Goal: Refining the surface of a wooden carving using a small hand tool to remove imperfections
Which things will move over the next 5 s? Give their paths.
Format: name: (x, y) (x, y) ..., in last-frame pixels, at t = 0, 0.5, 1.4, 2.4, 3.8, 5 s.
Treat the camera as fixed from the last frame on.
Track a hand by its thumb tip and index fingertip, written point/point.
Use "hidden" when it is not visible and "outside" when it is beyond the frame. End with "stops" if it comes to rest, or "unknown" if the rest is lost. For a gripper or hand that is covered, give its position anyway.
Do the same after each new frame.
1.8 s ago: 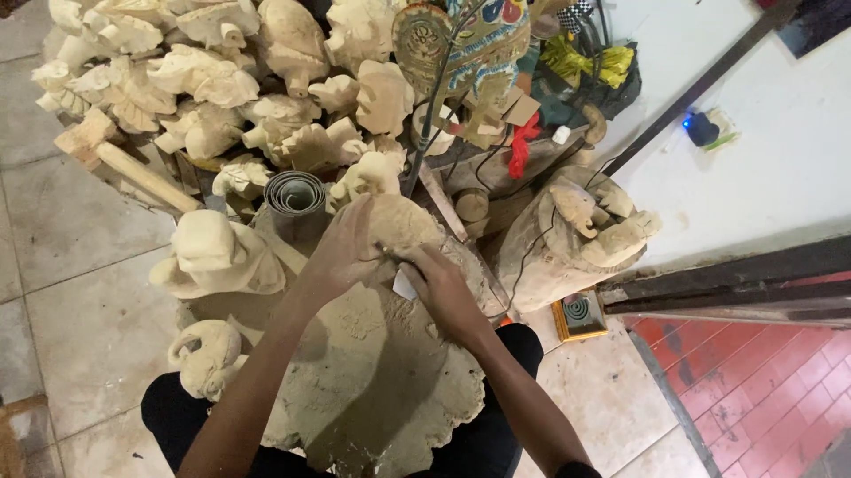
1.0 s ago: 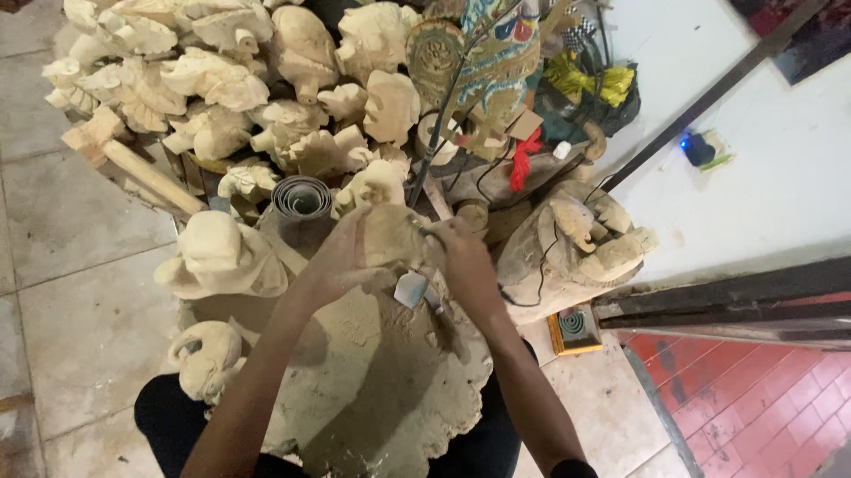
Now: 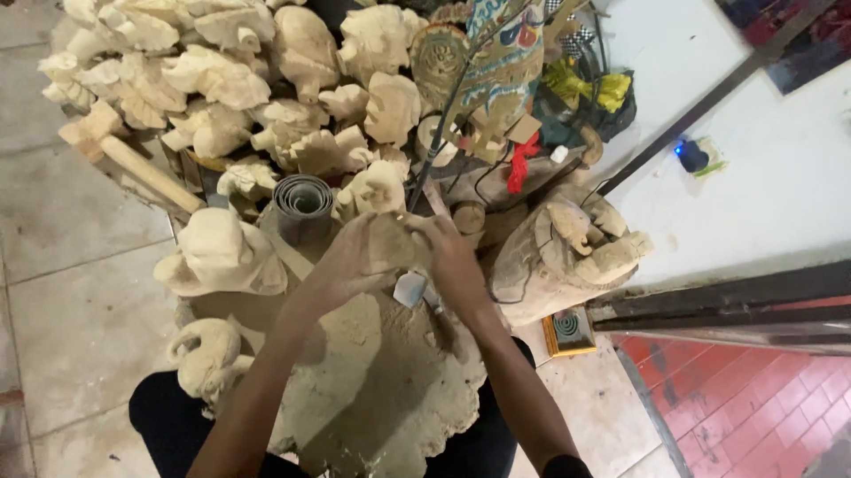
small black corded rotary tool: (422, 242) (426, 241) (429, 241) (454, 262) (402, 273) (407, 264)
left hand: (394, 281)/(377, 214) (399, 283)/(373, 214) (398, 281)/(372, 214) (372, 270)/(352, 210) (392, 268)/(371, 209) (399, 283)/(377, 219)
right hand: (409, 236)/(407, 231) (413, 231)/(410, 226) (420, 230)/(418, 224) (445, 257)/(439, 251) (387, 275)/(380, 265) (388, 270)/(382, 261)

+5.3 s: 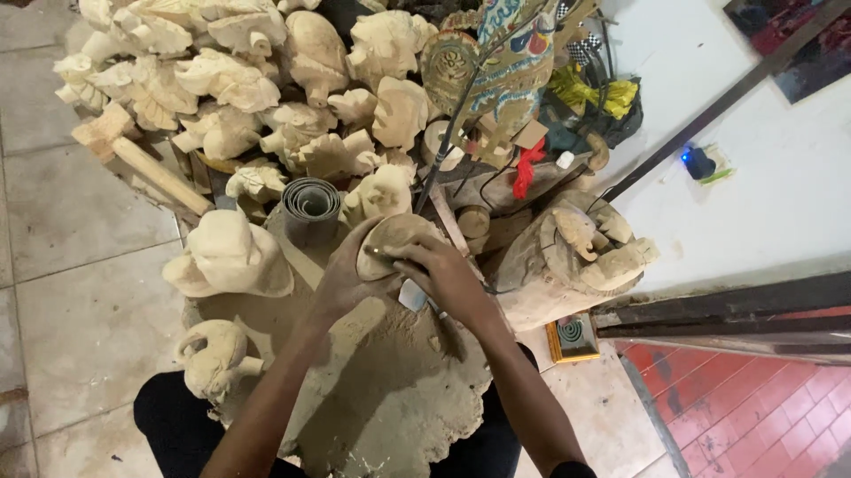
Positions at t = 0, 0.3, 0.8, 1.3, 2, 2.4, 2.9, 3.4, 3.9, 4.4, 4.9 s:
small black corded rotary tool: (411, 264) (412, 255) (414, 252) (419, 270) (433, 245) (431, 246) (421, 287) (414, 285) (413, 281) (411, 278) (452, 248)
left hand: (407, 281)/(381, 217) (403, 277)/(361, 203) (409, 284)/(365, 207) (405, 281)/(364, 206) (408, 284)/(379, 217) (407, 282)/(380, 218) (399, 273)/(380, 216) (399, 270)/(378, 212) (397, 277)/(381, 216) (399, 278)/(383, 218) (402, 279)/(376, 221)
right hand: (388, 265)/(384, 255) (397, 256)/(392, 246) (396, 254)/(392, 243) (408, 269)/(401, 260) (424, 244)/(420, 240) (423, 244)/(420, 238) (402, 286)/(399, 277) (401, 286)/(397, 275) (396, 288)/(389, 274) (393, 279)/(390, 269) (443, 240)/(441, 230)

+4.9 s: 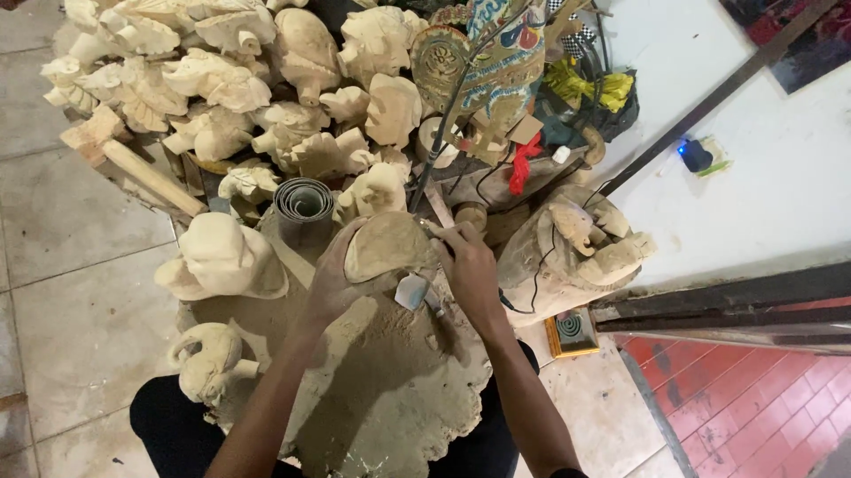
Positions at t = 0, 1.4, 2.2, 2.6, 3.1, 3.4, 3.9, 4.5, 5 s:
pale wooden carving with a flat rounded base: (388, 246) (385, 248) (379, 253) (389, 242) (388, 241) (388, 237) (388, 233) (383, 231) (380, 227)
small black corded rotary tool: (445, 247) (432, 244) (411, 245) (402, 271) (408, 281) (405, 284) (402, 279) (417, 274) (432, 274)
left hand: (395, 279)/(368, 221) (398, 281)/(369, 221) (402, 281)/(371, 219) (394, 279)/(369, 221) (386, 273)/(357, 211) (381, 266)/(363, 217) (379, 261)/(363, 215) (383, 263)/(359, 217) (378, 260)/(351, 213)
right hand: (436, 239)/(434, 229) (421, 238)/(418, 232) (396, 249)/(394, 238) (380, 273)/(378, 262) (392, 288)/(390, 277) (388, 289)/(385, 275) (383, 282)/(380, 266) (406, 274)/(401, 261) (418, 264)/(415, 253)

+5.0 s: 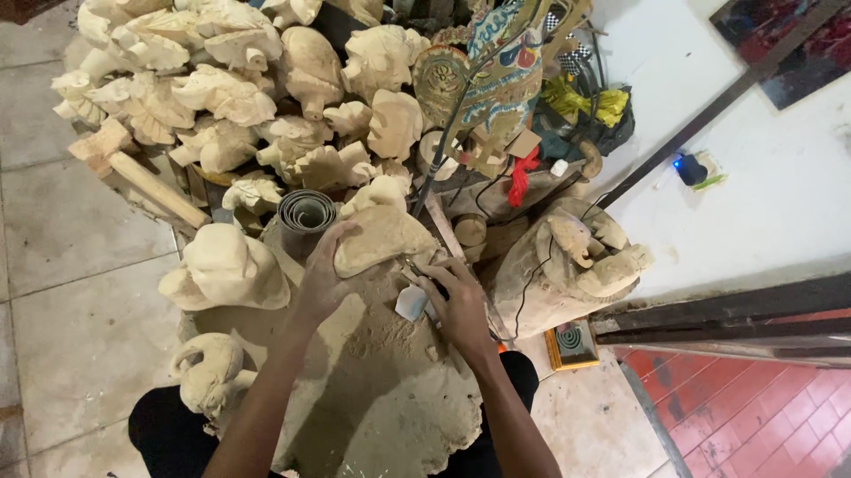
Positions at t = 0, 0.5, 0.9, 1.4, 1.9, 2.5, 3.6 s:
pale wooden carving with a flat rounded base: (383, 238) (383, 243) (374, 250) (374, 258) stops
small black corded rotary tool: (433, 284) (448, 278) (449, 262) (419, 281) (429, 284) (437, 280) (435, 290)
left hand: (381, 270)/(355, 224) (366, 277)/(355, 212) (344, 281)/(354, 219) (346, 282)/(355, 211) (414, 311)/(359, 224) (405, 315)/(370, 217) (401, 307)/(373, 212)
right hand: (420, 274)/(417, 264) (432, 275)/(428, 261) (442, 258)/(432, 242) (415, 272)/(399, 258) (420, 282)/(411, 265) (434, 279)/(425, 271) (428, 289)/(422, 284)

